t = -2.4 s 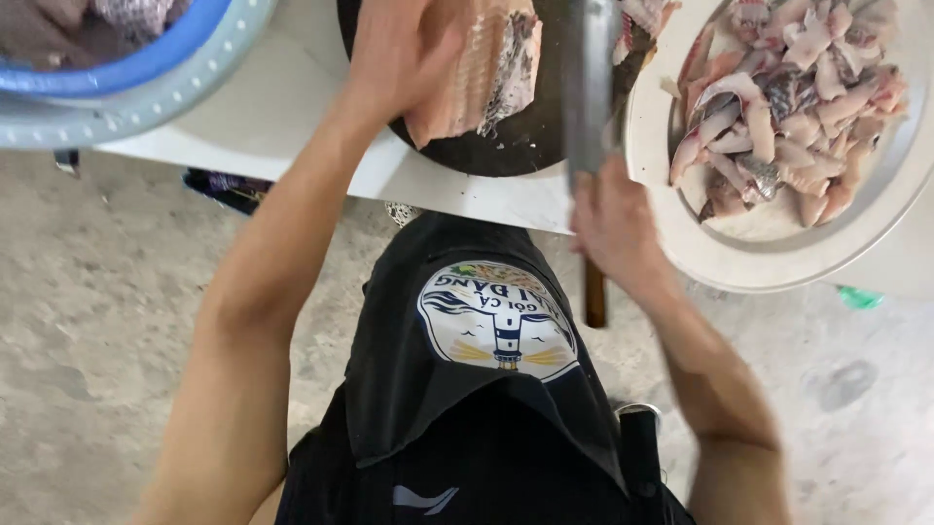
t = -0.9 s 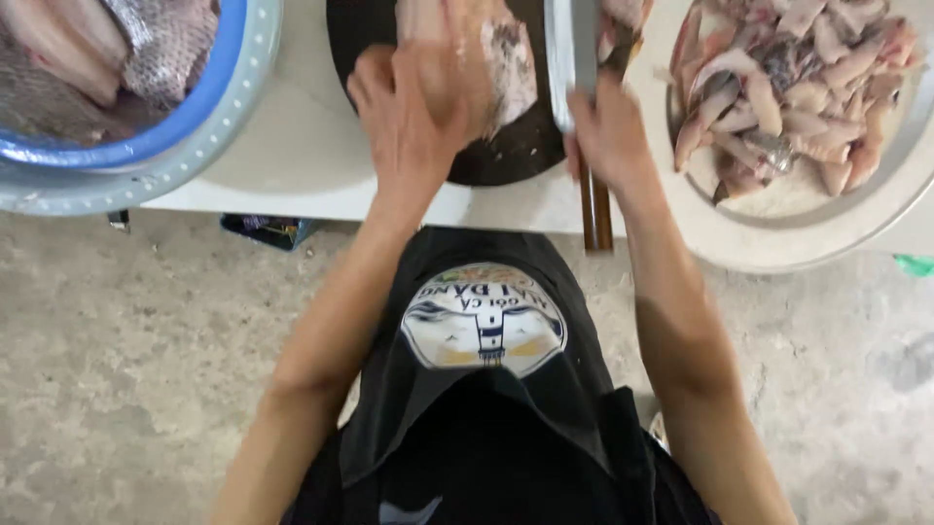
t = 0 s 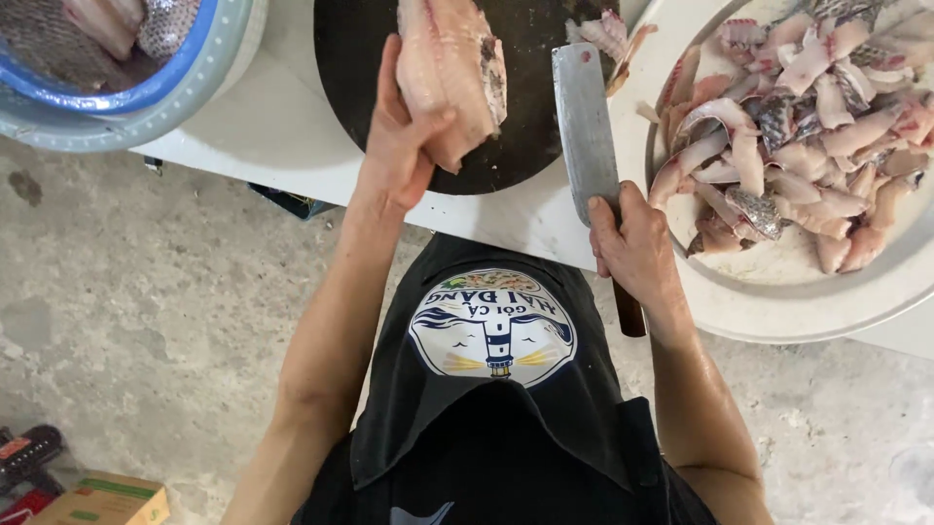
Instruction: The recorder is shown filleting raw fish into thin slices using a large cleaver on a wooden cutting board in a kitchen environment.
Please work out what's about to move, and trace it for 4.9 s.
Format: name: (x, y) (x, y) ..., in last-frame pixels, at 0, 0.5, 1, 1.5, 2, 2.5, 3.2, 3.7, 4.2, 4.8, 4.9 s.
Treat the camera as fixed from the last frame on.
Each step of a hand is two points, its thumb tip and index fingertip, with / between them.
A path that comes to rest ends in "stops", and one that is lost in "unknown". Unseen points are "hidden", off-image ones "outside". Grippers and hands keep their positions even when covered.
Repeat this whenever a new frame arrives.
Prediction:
cleaver with wooden handle: (591, 153) (585, 147) (553, 152) (543, 161) (512, 207) (505, 205) (491, 184) (527, 224) (513, 191) (490, 167) (501, 178)
raw fish fillet: (450, 76) (450, 82) (434, 75) (434, 96) (453, 107) (453, 112) (449, 113) (448, 112) (446, 116) stops
left hand: (448, 115)/(398, 41) (463, 132)/(403, 38) (436, 74)/(394, 12) (445, 114)/(381, 77) (448, 161)/(441, 140) (462, 177)/(458, 148) (455, 174)/(458, 147) (453, 169)/(453, 151) stops
right hand: (593, 200)/(606, 218) (588, 194)/(603, 210) (562, 189)/(577, 202) (565, 215)/(585, 212) (546, 261)/(555, 252) (548, 276)/(551, 251) (534, 248)/(543, 232) (563, 286)/(578, 292) (543, 247)/(561, 254) (530, 225)/(537, 231) (531, 232)/(545, 241)

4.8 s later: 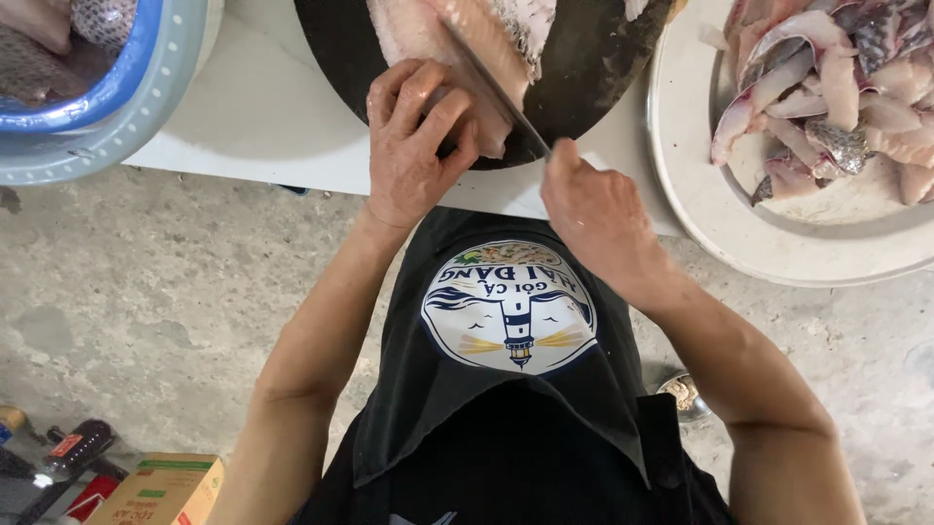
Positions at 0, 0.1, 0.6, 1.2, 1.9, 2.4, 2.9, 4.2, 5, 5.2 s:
cleaver with wooden handle: (514, 111) (527, 124) (585, 191) outside (494, 3) (494, 3) (494, 3) outside (538, 16) (531, 7)
raw fish fillet: (461, 55) (463, 57) (465, 65) (422, 51) (394, 41) (405, 43) (415, 50) (443, 71) outside outside
left hand: (468, 119)/(468, 100) (466, 119)/(466, 97) (468, 115)/(468, 96) (419, 148)/(387, 110) (406, 86)/(342, 37) (439, 109)/(333, 24) (421, 108)/(346, 5) (434, 41)/outside (465, 58)/(462, 22) (466, 59)/(465, 22)
right hand: (561, 174)/(569, 182) (563, 183)/(579, 192) (616, 237)/(633, 244) (516, 12)/outside (448, 98)/(456, 82) (451, 124)/(464, 92) (445, 104)/(465, 84) outside (583, 100)/(613, 111) (580, 90)/(608, 101)

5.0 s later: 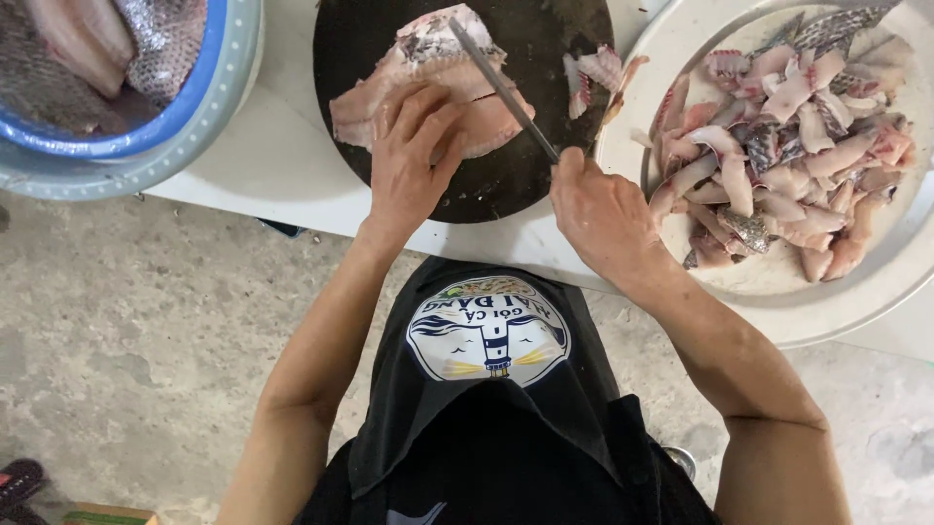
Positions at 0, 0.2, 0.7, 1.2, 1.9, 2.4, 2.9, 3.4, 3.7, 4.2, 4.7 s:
cleaver with wooden handle: (517, 109) (512, 103) (476, 62) (517, 109) (511, 149) (465, 92) (469, 93) (480, 107) (489, 123) (488, 148) (461, 115)
raw fish fillet: (432, 90) (433, 86) (423, 94) (435, 93) (426, 94) (410, 94) (410, 93) (419, 99) (419, 105) (413, 99) (406, 100)
right hand: (553, 173)/(577, 183) (552, 165)/(573, 175) (514, 118)/(513, 99) (560, 176)/(577, 181) (559, 212)/(565, 211) (493, 137)/(498, 128) (517, 143)/(524, 132) (526, 171)/(529, 164) (545, 187)/(547, 184) (535, 208)/(542, 204) (515, 195)/(508, 163)

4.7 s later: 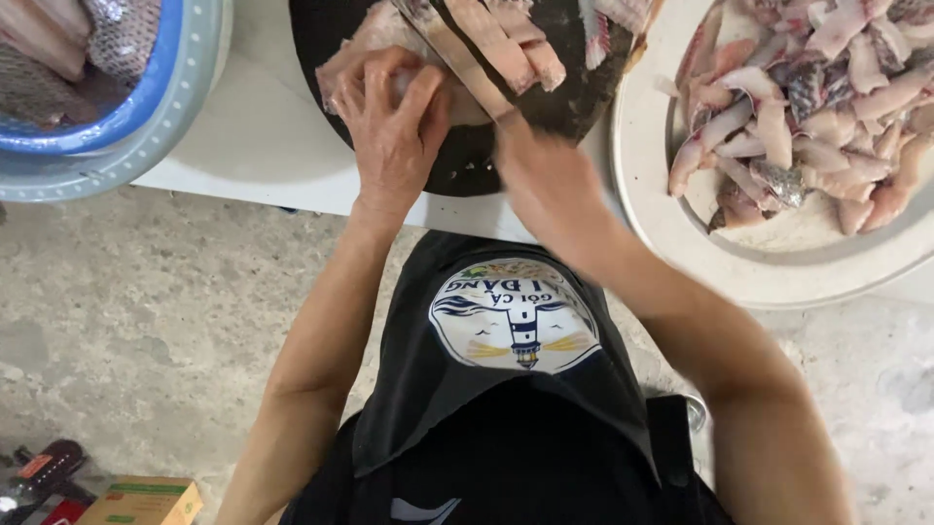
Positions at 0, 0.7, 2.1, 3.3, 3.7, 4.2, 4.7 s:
cleaver with wooden handle: (460, 80) (472, 79) (446, 52) (436, 113) (412, 106) (359, 84) (507, 147)
raw fish fillet: (397, 66) (402, 72) (375, 83) (352, 81) (350, 87) (331, 89) (360, 122)
left hand: (442, 95)/(442, 73) (425, 103)/(410, 74) (411, 107)/(395, 82) (371, 105)/(359, 82) (347, 115)/(326, 94) (354, 120)/(341, 97) (355, 144)/(351, 122)
right hand: (520, 167)/(513, 133) (537, 154)/(546, 153) (504, 109)/(514, 102) (505, 174)/(507, 146) (467, 159)/(492, 167) (410, 131)/(408, 112) (566, 230)/(592, 236)

